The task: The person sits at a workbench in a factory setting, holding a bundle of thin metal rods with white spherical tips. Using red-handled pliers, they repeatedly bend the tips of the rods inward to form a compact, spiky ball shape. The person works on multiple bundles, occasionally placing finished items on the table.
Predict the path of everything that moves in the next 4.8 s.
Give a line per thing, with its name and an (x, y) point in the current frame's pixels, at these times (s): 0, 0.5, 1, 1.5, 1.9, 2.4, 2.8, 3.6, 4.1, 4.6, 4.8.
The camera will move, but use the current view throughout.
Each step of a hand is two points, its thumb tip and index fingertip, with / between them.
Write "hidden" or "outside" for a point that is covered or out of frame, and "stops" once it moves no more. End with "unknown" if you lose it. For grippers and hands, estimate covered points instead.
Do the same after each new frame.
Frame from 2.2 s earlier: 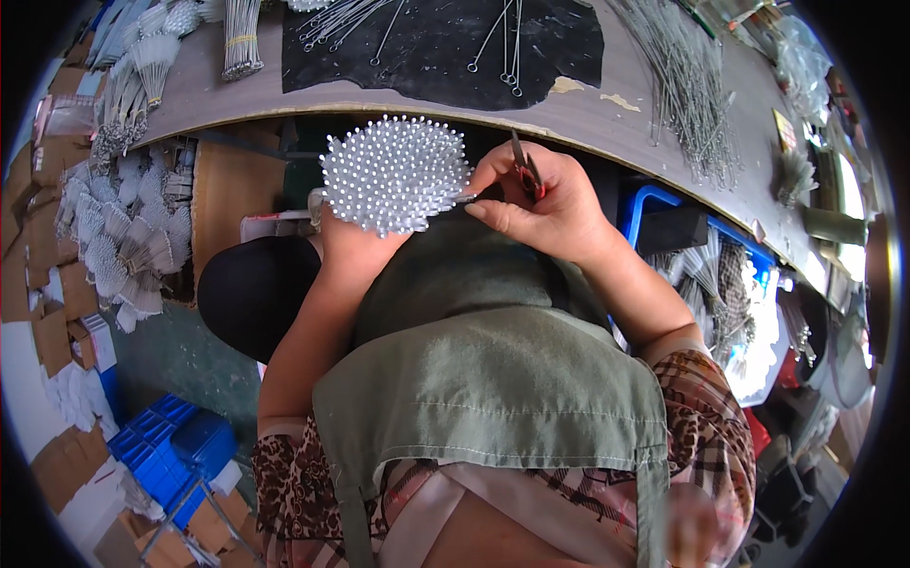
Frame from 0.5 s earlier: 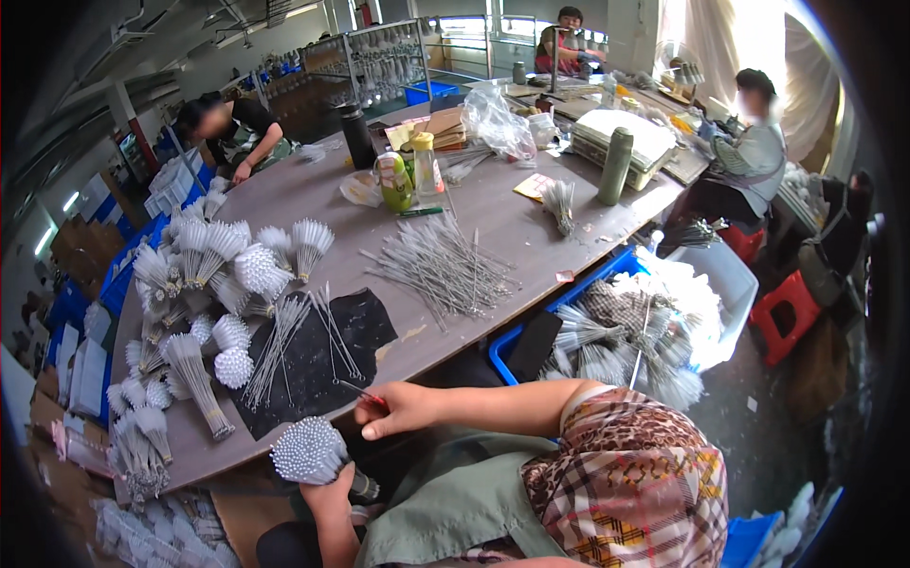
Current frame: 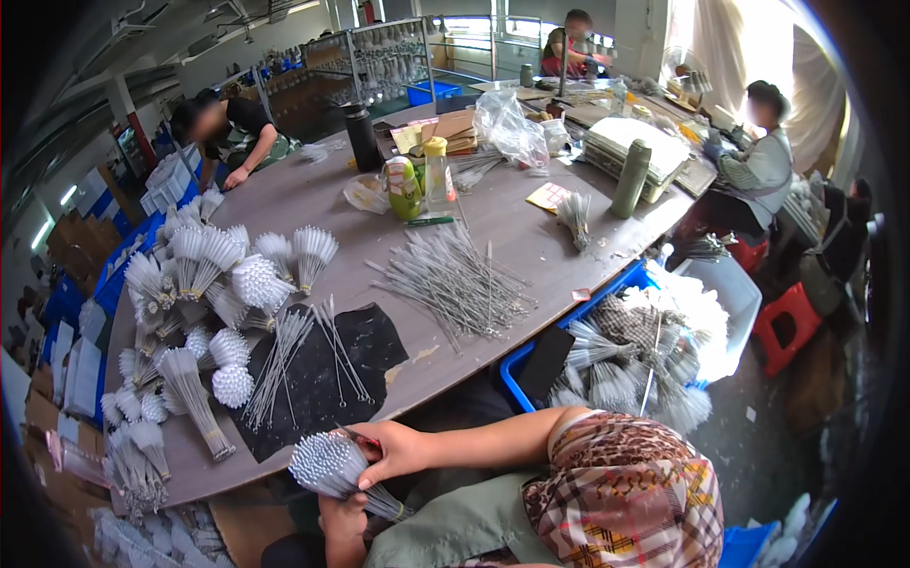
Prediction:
bundle of white-tipped wire brushes: (337, 470) (340, 458) (338, 465) (335, 491) (349, 456) (355, 469) (359, 478) (371, 487) (372, 498) (365, 505) (367, 507)
red-handled snips: (357, 437) (373, 433) (374, 435) (365, 463) (383, 420) (377, 439) (382, 446) (394, 451) (399, 433) (388, 461) (389, 475)
left hand: (366, 498)/(347, 457) (394, 466)/(371, 441) (394, 479)/(369, 449) (387, 485)/(378, 474) (376, 468)/(345, 446) (384, 473)/(362, 459) (369, 475)/(359, 459) (362, 484)/(357, 471) (367, 496)/(354, 478) (356, 503)/(359, 485) (358, 505)/(363, 488)
right hand: (364, 488)/(335, 435) (371, 479)/(341, 424) (369, 484)/(337, 434) (372, 502)/(334, 454) (387, 468)/(356, 425) (383, 486)/(344, 444) (387, 495)/(350, 453) (408, 497)/(364, 459) (413, 465)/(392, 459) (398, 465)/(397, 454) (402, 465)/(401, 457)

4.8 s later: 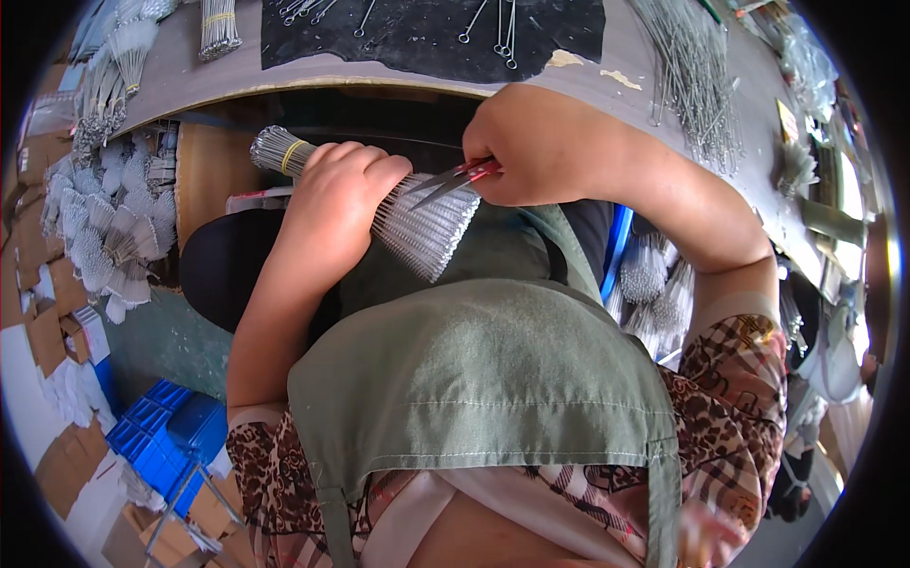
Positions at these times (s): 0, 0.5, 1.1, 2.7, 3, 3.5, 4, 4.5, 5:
bundle of white-tipped wire brushes: (387, 202) (405, 206) (376, 189) (409, 203) (412, 212) (413, 213) (415, 212) (437, 216) (434, 195)
red-handled snips: (458, 177) (502, 105) (484, 171) (481, 158) (492, 182) (489, 181) (495, 122) (474, 133) (472, 81)
left hand: (375, 192)/(402, 170) (387, 209)/(394, 164) (359, 181)/(378, 150) (414, 220)/(409, 175) (404, 222)/(408, 174) (407, 219)/(413, 177) (408, 230)/(414, 179) (423, 240)/(433, 178) (439, 224)/(453, 133)
right hand: (492, 179)/(495, 166) (484, 134)/(496, 141) (502, 182)/(500, 172) (501, 154)/(493, 203) (501, 169)/(503, 222) (496, 171)/(502, 221) (520, 127)/(497, 173) (464, 160)/(467, 144) (465, 109)/(474, 115)

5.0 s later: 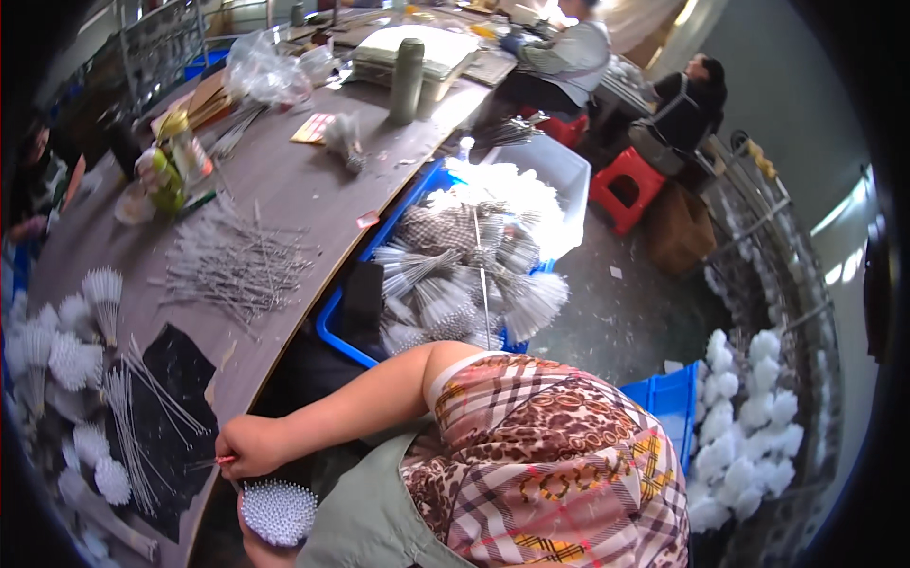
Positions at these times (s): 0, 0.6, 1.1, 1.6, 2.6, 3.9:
bundle of white-tipped wire brushes: (279, 513) (271, 484) (255, 485) (258, 493) (258, 498) (250, 494)
red-handled snips: (213, 463) (209, 436) (196, 438) (193, 453) stops
left hand: (298, 518)/(244, 485) (288, 505)/(231, 471) (278, 508)/(224, 478) (270, 514)/(228, 489) (259, 510)/(230, 485) (280, 514)/(223, 486)
right hand: (228, 476)/(235, 468) (224, 456)/(229, 451) (215, 457)/(219, 451) (214, 465)/(217, 460) (212, 470)/(220, 464) (213, 458)/(214, 452)

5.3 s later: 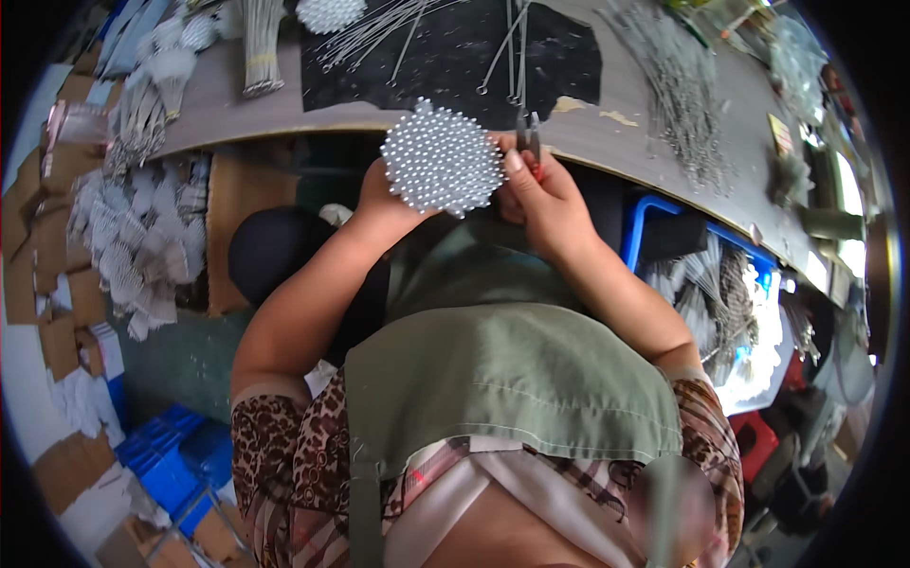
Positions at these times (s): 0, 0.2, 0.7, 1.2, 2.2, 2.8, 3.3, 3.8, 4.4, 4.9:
bundle of white-tipped wire brushes: (441, 160) (436, 165) (442, 172) (448, 195) (444, 204) (443, 204) (421, 184) (410, 184) (417, 201) (423, 199)
red-handled snips: (530, 146) (526, 148) (530, 152) (534, 187) hidden (503, 215) (524, 183) (514, 201) (537, 169) (514, 195)
left hand: (456, 186)/(454, 152) (448, 180)/(446, 153) (450, 179)/(446, 157) (446, 202)/(447, 168) (433, 203)/(437, 173) (428, 202)/(434, 172) (438, 195)/(450, 169) (430, 200)/(440, 176) (430, 209)/(448, 187) (431, 205)/(440, 179)
right hand: (509, 156)/(481, 148) (506, 159)/(475, 149) (511, 166)/(483, 161) (555, 193)/(531, 226) unknown

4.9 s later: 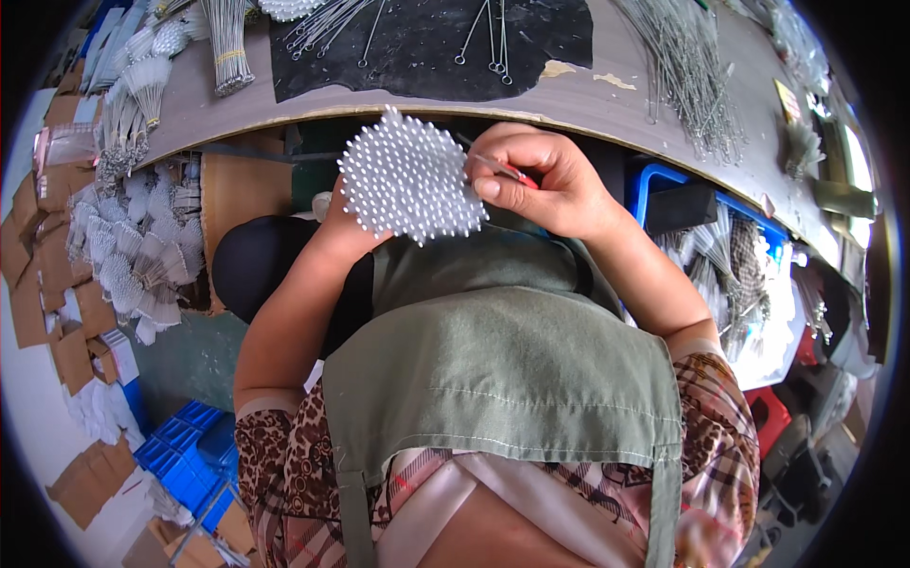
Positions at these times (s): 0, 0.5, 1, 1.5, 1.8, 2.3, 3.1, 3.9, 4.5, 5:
bundle of white-tipped wire brushes: (409, 177) (408, 182) (409, 181) (402, 173) (405, 166) (415, 169) (415, 203) (414, 200) stops
red-handled snips: (500, 168) (494, 156) (505, 141) (521, 96) (514, 104) (496, 113) (510, 205) (502, 211) (506, 197) (496, 188)
left hand: (418, 183)/(427, 156) (415, 182)/(424, 156) (419, 177)/(422, 156) (417, 170)/(426, 149) (412, 160)/(426, 140) (420, 173)/(432, 151) (408, 181)/(417, 156) unknown
right hand: (480, 188)/(480, 188) (479, 176)/(480, 168) (483, 165)/(475, 158) (497, 115)/(489, 146) (494, 117)/(486, 148) (476, 133)/(475, 163) (531, 211)/(517, 225) (517, 215)/(511, 229) (519, 198)/(508, 221) (511, 190)/(504, 211)

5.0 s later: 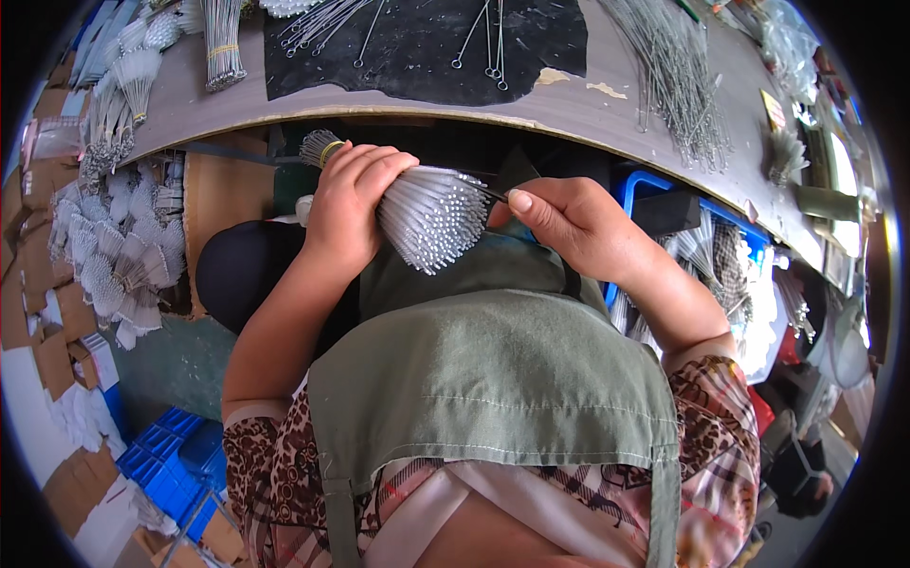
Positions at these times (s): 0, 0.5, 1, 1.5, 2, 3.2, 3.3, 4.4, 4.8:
bundle of white-tipped wire brushes: (407, 200) (380, 196) (395, 186) (403, 113) (380, 138) (382, 152) (391, 141) (399, 167) (401, 172)
red-handled snips: (496, 195) (496, 99) (445, 62) (469, 63) (444, 76) (441, 91) (480, 88) (485, 144) (484, 147)
left hand: (398, 194)/(413, 158) (413, 185)/(428, 183) (424, 139)/(440, 159) (430, 180)/(411, 113) (424, 189)/(401, 127) (434, 184)/(415, 137) (439, 180)/(425, 133) (418, 170)/(416, 133) (413, 170)/(416, 142)
right hand: (513, 198)/(502, 217) (482, 186)/(448, 117) (521, 217)/(359, 104) (402, 140)/(435, 43) (419, 134)/(421, 63) (414, 126)/(433, 67) (431, 133)/(448, 62) (452, 245)/(429, 118) (448, 250)/(427, 120)

